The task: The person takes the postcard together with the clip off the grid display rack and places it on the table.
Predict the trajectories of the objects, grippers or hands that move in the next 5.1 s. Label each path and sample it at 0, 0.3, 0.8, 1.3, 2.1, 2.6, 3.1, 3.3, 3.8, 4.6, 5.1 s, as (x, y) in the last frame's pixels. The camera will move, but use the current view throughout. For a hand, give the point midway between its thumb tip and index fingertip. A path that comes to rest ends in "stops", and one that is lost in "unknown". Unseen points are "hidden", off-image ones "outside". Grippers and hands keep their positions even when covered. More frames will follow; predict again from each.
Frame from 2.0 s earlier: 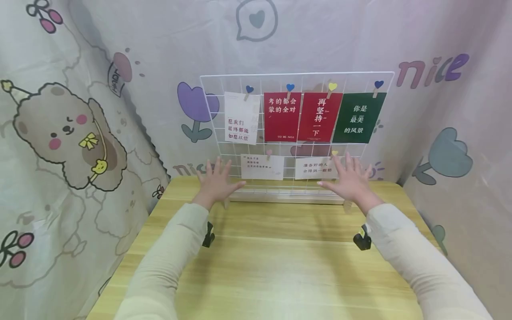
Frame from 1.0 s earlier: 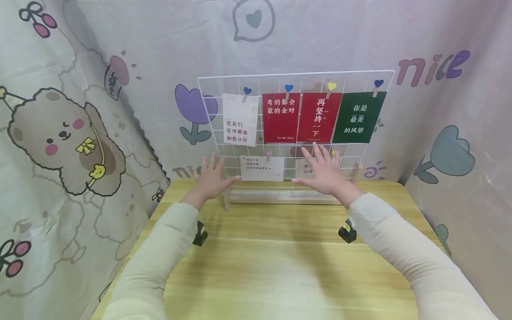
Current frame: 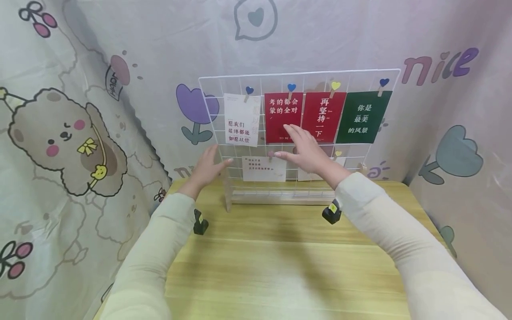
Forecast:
left hand: (219, 150) (217, 147) (214, 144) (216, 142) (219, 139) (221, 139) (219, 140) (218, 140) (216, 139) stops
right hand: (275, 140) (270, 129) (263, 107) (257, 93) (249, 84) (246, 82) (244, 83) (243, 83) (243, 85) (246, 85) (249, 82)

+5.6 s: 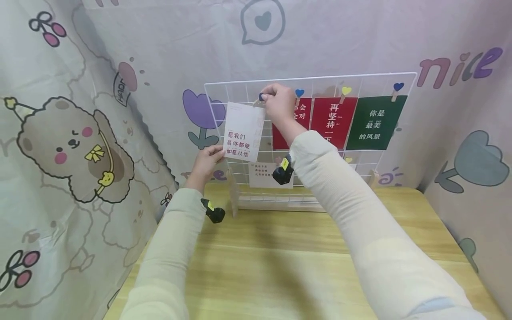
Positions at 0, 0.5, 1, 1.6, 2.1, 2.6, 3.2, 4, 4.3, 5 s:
white postcard with red lettering: (244, 132) (245, 137) (245, 143) (245, 151) (245, 159) (245, 168) (242, 178) (241, 189) (241, 194) (238, 201)
dark blue heart clip: (261, 99) (264, 106) (270, 114) (279, 128) (290, 138) (306, 149) (321, 167) (343, 187) (349, 193) (359, 206)
left hand: (219, 149) (219, 154) (220, 160) (221, 169) (221, 176) (221, 184) (220, 195) (220, 207) (219, 212) (216, 220)
right hand: (257, 91) (261, 99) (267, 108) (279, 122) (290, 133) (305, 145) (321, 162) (343, 184) (348, 191) (360, 205)

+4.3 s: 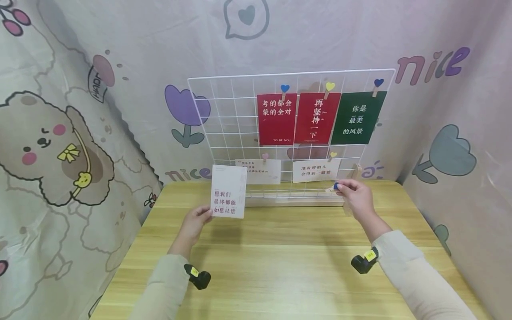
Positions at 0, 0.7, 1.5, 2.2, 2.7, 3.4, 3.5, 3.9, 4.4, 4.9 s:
white postcard with red lettering: (229, 191) (225, 199) (223, 214) (221, 220) (219, 225) (220, 230) (220, 231) (223, 233) (225, 237) (225, 238)
dark blue heart clip: (334, 188) (343, 200) (357, 217) (365, 228) (366, 233) (367, 242) (367, 243) (369, 246) stops
left hand: (206, 211) (203, 219) (201, 235) (198, 241) (198, 246) (198, 250) (198, 251) (201, 252) stops
right hand: (333, 185) (344, 199) (359, 217) (366, 226) (368, 232) (367, 243) (368, 244) (371, 248) (371, 253) (371, 253)

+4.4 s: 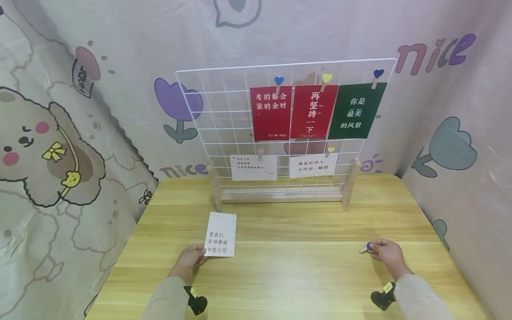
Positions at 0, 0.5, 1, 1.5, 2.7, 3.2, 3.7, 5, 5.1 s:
right hand: (369, 250) (368, 250) (369, 249) (369, 249) (371, 249) (371, 244) (362, 227) (337, 183) (336, 181)

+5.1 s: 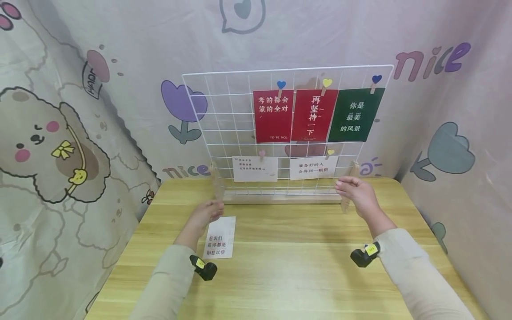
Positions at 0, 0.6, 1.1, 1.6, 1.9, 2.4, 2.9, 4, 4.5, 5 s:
left hand: (217, 206) (224, 195) (227, 185) (233, 176) (237, 170) (243, 162) (248, 153) (247, 143) (249, 140) (250, 139)
right hand: (335, 182) (329, 166) (322, 152) (316, 139) (311, 129) (305, 110) (302, 94) (282, 74) (277, 75) (276, 78)

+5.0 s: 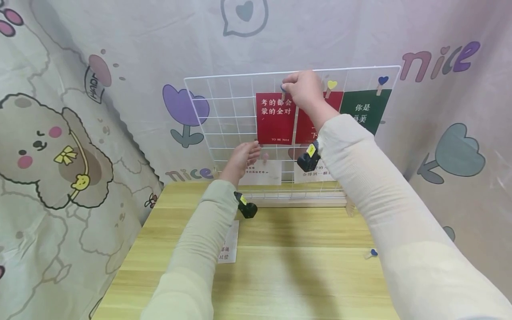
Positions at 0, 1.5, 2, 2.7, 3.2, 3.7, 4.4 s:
red postcard with two horizontal text lines: (276, 119) (273, 121) (272, 120) (271, 121) (273, 125) (274, 133) (274, 145)
bright blue heart clip: (284, 90) (286, 90) (285, 89) (288, 86) (291, 86) (293, 94) (300, 109)
left hand: (253, 142) (249, 144) (249, 143) (248, 145) (247, 148) (248, 155) (249, 168)
right hand: (279, 80) (281, 80) (281, 79) (285, 75) (288, 76) (290, 85) (299, 103)

